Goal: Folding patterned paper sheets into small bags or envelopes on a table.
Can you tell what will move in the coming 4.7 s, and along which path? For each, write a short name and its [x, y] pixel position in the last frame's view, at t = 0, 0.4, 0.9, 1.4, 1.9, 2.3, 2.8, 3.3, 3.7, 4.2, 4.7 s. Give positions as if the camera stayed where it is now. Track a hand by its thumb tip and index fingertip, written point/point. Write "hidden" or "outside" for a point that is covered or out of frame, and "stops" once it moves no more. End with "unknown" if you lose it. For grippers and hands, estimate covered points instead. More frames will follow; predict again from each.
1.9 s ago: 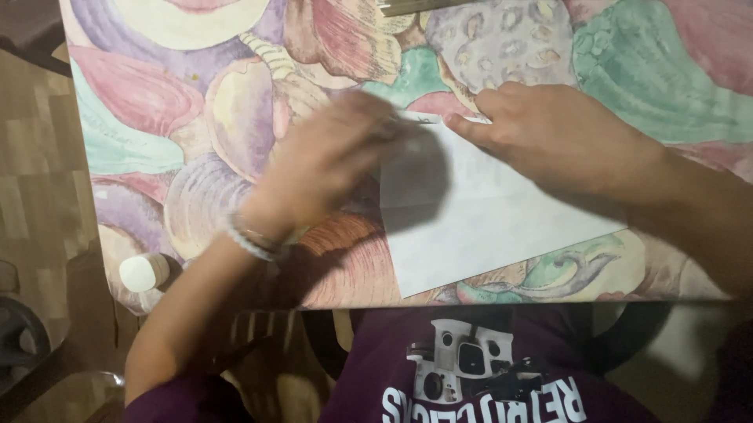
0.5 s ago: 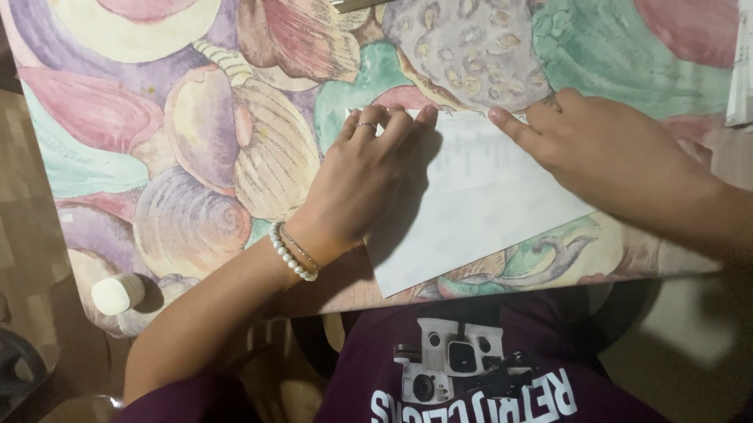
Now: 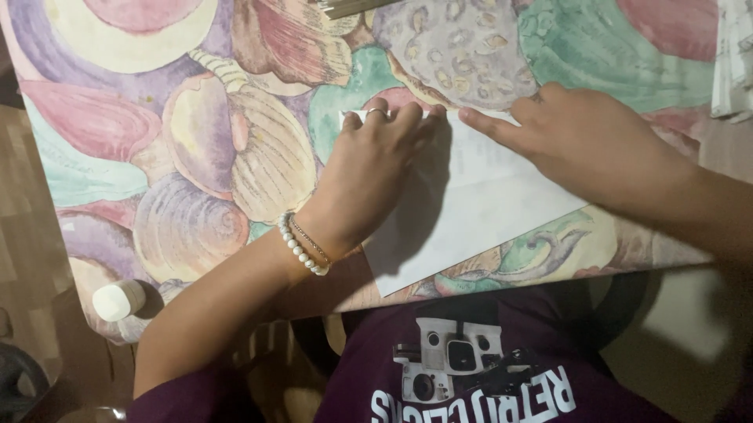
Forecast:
left hand: [396, 147]/[436, 107] [398, 146]/[433, 109] [426, 151]/[465, 108] [444, 150]/[493, 105] [469, 151]/[490, 115] [480, 147]/[504, 108] [467, 145]/[496, 112] [380, 164]/[387, 117] [375, 155]/[387, 112] [383, 161]/[393, 109] [469, 147]/[486, 97]
right hand: [558, 129]/[467, 107] [572, 131]/[490, 107] [585, 140]/[544, 121] [593, 136]/[577, 123] [592, 133]/[577, 122] [571, 129]/[521, 114] [601, 141]/[588, 119] [618, 126]/[596, 127] [561, 118]/[518, 83] [599, 135]/[546, 117] [637, 109]/[596, 89]

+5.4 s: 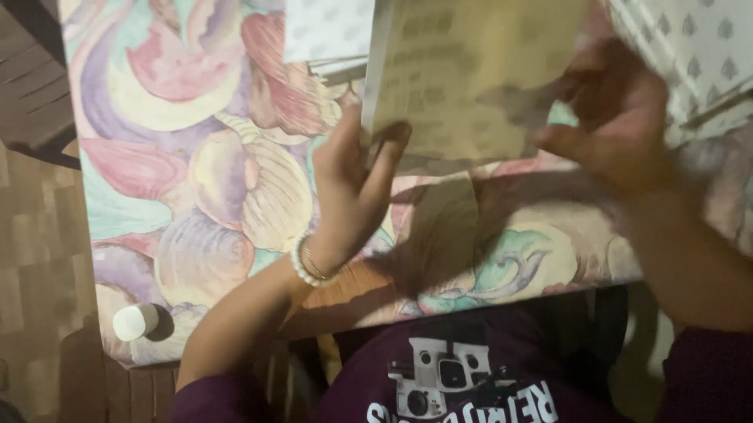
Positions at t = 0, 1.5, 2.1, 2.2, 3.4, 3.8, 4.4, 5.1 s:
white leaf-patterned paper sheet: [471, 76] [462, 165] [479, 155] [481, 156] [484, 172] stops
left hand: [401, 131]/[388, 134] [364, 159]/[367, 152] [366, 167]/[362, 144] [377, 183]/[374, 166] [393, 243]/[394, 218] [389, 236]/[395, 218] [391, 237]/[393, 224] [396, 276]/[396, 214]
right hand: [544, 133]/[571, 78] [460, 121]/[430, 119] [425, 260]/[426, 221] [422, 265]/[427, 220] [440, 216]/[430, 207] [464, 210]/[447, 209] [480, 207]/[468, 206] [491, 218]/[461, 210]

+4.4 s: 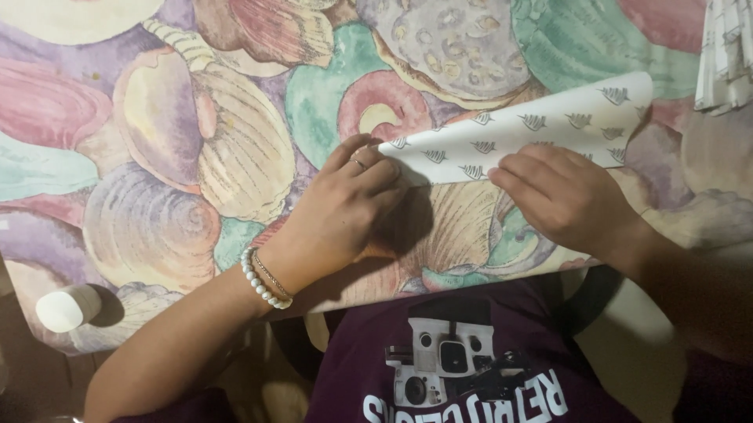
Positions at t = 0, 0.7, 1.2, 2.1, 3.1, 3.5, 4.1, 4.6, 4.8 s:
white leaf-patterned paper sheet: [527, 137] [527, 135] [528, 135] [526, 134] [512, 134] [515, 135] [518, 133] [515, 132] [514, 128]
left hand: [401, 210]/[406, 194] [403, 253]/[409, 181] [403, 237]/[403, 186] [395, 237]/[400, 195] [412, 217]/[435, 194] [426, 200]/[447, 179] [454, 185]/[456, 164] [449, 186]/[462, 165] [448, 187]/[456, 157]
right hand: [511, 175]/[496, 172] [520, 188]/[486, 177] [507, 191]/[487, 178] [449, 183]/[440, 122] [564, 176]/[544, 172] [583, 174]/[562, 169] [568, 185]/[557, 167] [504, 161]/[499, 101] [544, 129]/[539, 88]

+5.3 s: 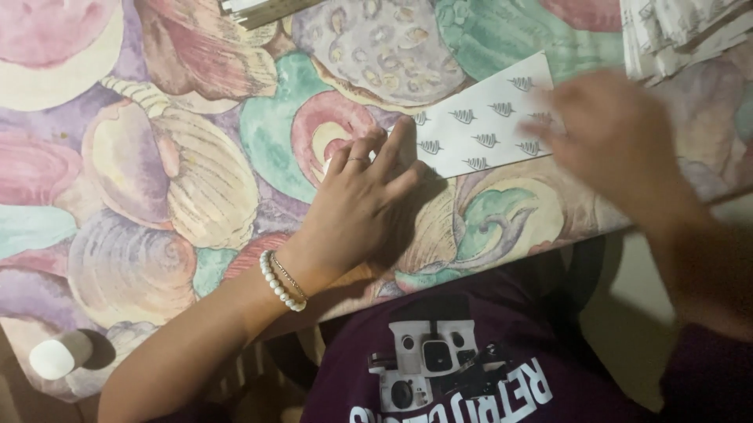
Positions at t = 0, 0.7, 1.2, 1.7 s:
white leaf-patterned paper sheet: [456, 132] [458, 137] [479, 123] [475, 127]
left hand: [386, 196]/[415, 171] [361, 207]/[388, 165] [355, 221]/[360, 160] [388, 202]/[420, 169]
right hand: [527, 121]/[533, 92] [458, 164]/[447, 103] [506, 112]/[496, 90] [509, 138]/[500, 99]

